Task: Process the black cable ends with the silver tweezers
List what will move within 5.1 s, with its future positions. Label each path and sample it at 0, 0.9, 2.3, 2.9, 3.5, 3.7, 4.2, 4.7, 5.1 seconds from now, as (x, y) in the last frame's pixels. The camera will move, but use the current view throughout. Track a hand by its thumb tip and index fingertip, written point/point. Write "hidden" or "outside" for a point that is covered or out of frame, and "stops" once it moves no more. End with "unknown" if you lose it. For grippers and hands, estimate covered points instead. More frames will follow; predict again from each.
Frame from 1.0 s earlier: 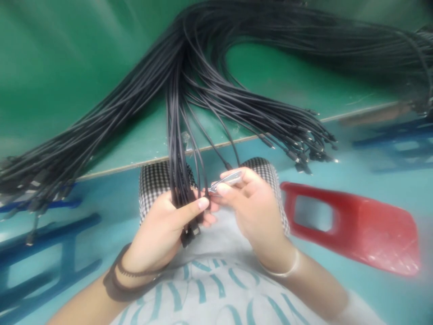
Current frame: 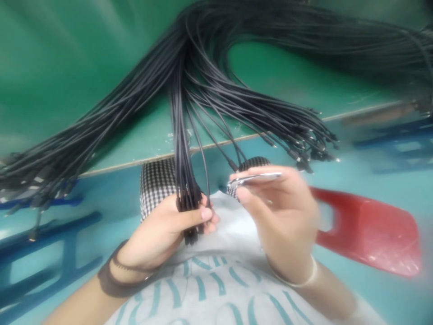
silver clipper-style tweezers: (254, 178) (232, 188) (233, 186) (233, 185) (278, 160) (260, 176) (222, 173) (222, 172) (227, 169)
bunch of black cables: (182, 160) (174, 152) (180, 156) (180, 156) (178, 155) (180, 155) (180, 156) (181, 151) (183, 152)
left hand: (216, 208)/(212, 209) (220, 208)/(203, 206) (216, 203)/(214, 198) (216, 202)/(216, 199) (197, 185)/(202, 189) (205, 188)/(205, 190) (210, 190)/(205, 194) (211, 188)/(208, 196) (206, 185)/(212, 190)
right hand: (236, 185)/(248, 171) (220, 195)/(233, 186) (222, 190)/(232, 185) (223, 187)/(232, 184) (260, 168)/(267, 159) (240, 183)/(253, 165) (210, 178)/(221, 173) (211, 175)/(221, 173) (217, 171)/(226, 169)

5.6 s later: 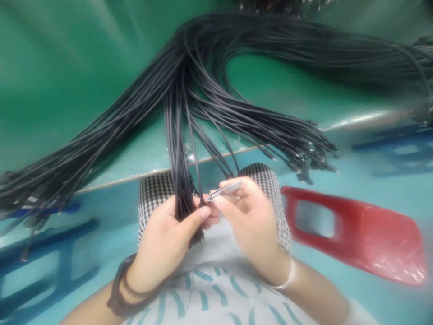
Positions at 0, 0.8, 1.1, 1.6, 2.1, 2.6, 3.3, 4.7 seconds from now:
silver clipper-style tweezers: (225, 190) (224, 188) (226, 188) (232, 195) (292, 169) (229, 218) (232, 225) (232, 217)
bunch of black cables: (178, 164) (178, 164) (182, 166) (183, 171) (186, 173) (161, 181) (163, 187) (149, 183)
left hand: (213, 204)/(207, 211) (213, 205)/(206, 209) (214, 206)/(213, 202) (212, 218)/(213, 220) (222, 232)/(218, 229) (209, 231)/(196, 229) (213, 256)/(219, 244) (213, 228)/(207, 236)
right hand: (213, 196)/(225, 189) (213, 192)/(222, 187) (216, 196)/(222, 186) (215, 208)/(222, 195) (272, 173)/(284, 162) (216, 227)/(230, 218) (213, 253)/(227, 210) (216, 239)/(223, 209)

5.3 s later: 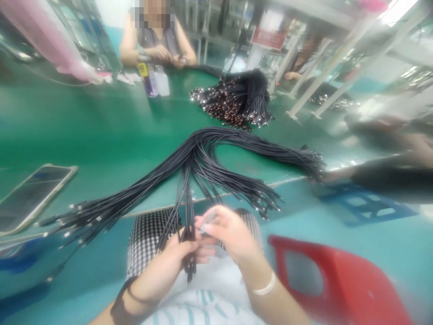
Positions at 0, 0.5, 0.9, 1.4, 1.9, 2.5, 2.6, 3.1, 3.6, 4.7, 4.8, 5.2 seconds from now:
silver clipper-style tweezers: (208, 223) (196, 216) (206, 207) (227, 232) (222, 201) (220, 210) (215, 209) (219, 210) (230, 216) (229, 213) stops
bunch of black cables: (187, 211) (184, 208) (184, 207) (186, 190) (185, 203) (188, 200) stops
left hand: (203, 238)/(205, 230) (154, 225)/(162, 220) (195, 230)/(197, 225) (204, 194)/(207, 185) (209, 216)/(210, 209) (212, 225)/(214, 218) (214, 231)/(216, 225) (210, 234)/(212, 234) (216, 227)/(212, 230) (220, 230)/(214, 234) (220, 233)/(213, 232) (214, 231)/(204, 233)
right hand: (203, 224)/(206, 220) (189, 220)/(193, 215) (199, 208)/(204, 206) (217, 245)/(224, 224) (213, 208)/(217, 196) (208, 218)/(210, 206) (203, 221)/(202, 210) (208, 216)/(217, 205) (223, 221)/(228, 212) (223, 217)/(229, 209) (223, 220)/(229, 209) (222, 216)/(227, 211)

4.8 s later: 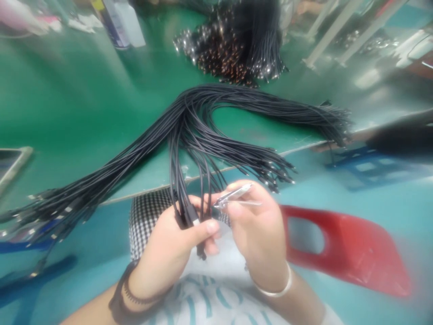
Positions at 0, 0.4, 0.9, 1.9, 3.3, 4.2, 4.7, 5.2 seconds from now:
silver clipper-style tweezers: (233, 196) (229, 194) (234, 197) (230, 195) (222, 164) (229, 198) (229, 198) (233, 198)
bunch of black cables: (177, 179) (175, 180) (179, 181) (176, 178) (184, 186) (178, 181) stops
left hand: (221, 220)/(212, 218) (212, 218)/(201, 219) (218, 215)/(220, 215) (215, 211)/(214, 221) (214, 222)/(220, 220) (215, 217)/(216, 220) (217, 217)/(216, 222) (219, 219)/(216, 219)
right hand: (223, 204)/(232, 189) (222, 199)/(230, 191) (225, 201)/(233, 193) (219, 200)/(227, 193) (209, 171)/(211, 163) (222, 202)/(228, 194) stops

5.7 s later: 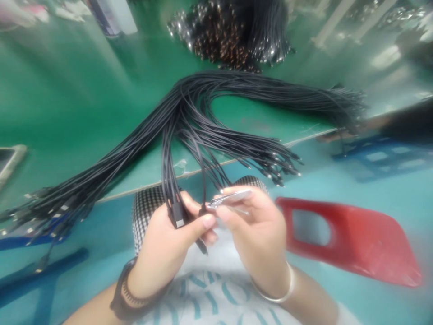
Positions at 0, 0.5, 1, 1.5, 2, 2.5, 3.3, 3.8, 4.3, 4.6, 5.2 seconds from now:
silver clipper-style tweezers: (230, 199) (229, 196) (274, 160) (225, 190) (223, 191) (222, 190) (223, 189) (215, 191) (219, 190) (221, 186) (214, 192)
bunch of black cables: (169, 173) (171, 172) (178, 176) (179, 180) (169, 176) (166, 173) (169, 173) (171, 175) (172, 175) stops
left hand: (216, 216)/(197, 216) (217, 216)/(198, 216) (216, 223)/(220, 202) (219, 232)/(213, 223) (212, 215)/(206, 219) (211, 210)/(203, 215) (215, 216)/(203, 219) (205, 210)/(207, 221) (207, 210)/(209, 215) (208, 212)/(214, 209) (206, 207)/(203, 211)
right hand: (214, 208)/(225, 199) (217, 202)/(227, 195) (259, 166)/(265, 163) (215, 192)/(222, 187) (211, 198)/(219, 190) (211, 196)/(219, 190) (211, 195)/(220, 188) (204, 195)/(212, 190) (209, 191)/(217, 186) (212, 188)/(217, 183) (203, 197)/(211, 189)

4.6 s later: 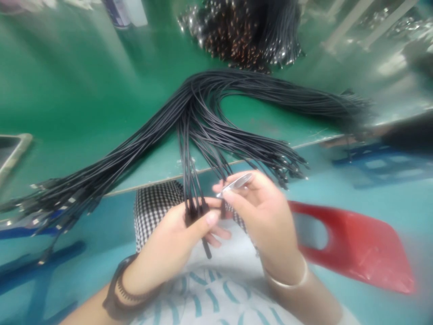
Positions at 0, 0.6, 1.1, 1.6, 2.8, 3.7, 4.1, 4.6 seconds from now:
silver clipper-style tweezers: (234, 185) (227, 191) (224, 188) (228, 184) (228, 186) (223, 191) (220, 193) (220, 193)
left hand: (221, 211)/(224, 209) (217, 206)/(213, 210) (215, 206)/(213, 208) (213, 201)/(219, 206) (216, 202)/(202, 205) (217, 212)/(205, 218) (216, 210)/(201, 213) (216, 210)/(202, 212)
right hand: (225, 187)/(230, 182) (217, 196)/(223, 188) (214, 191)/(221, 187) (219, 184)/(224, 181) (218, 188)/(226, 183) (212, 197)/(217, 191) stops

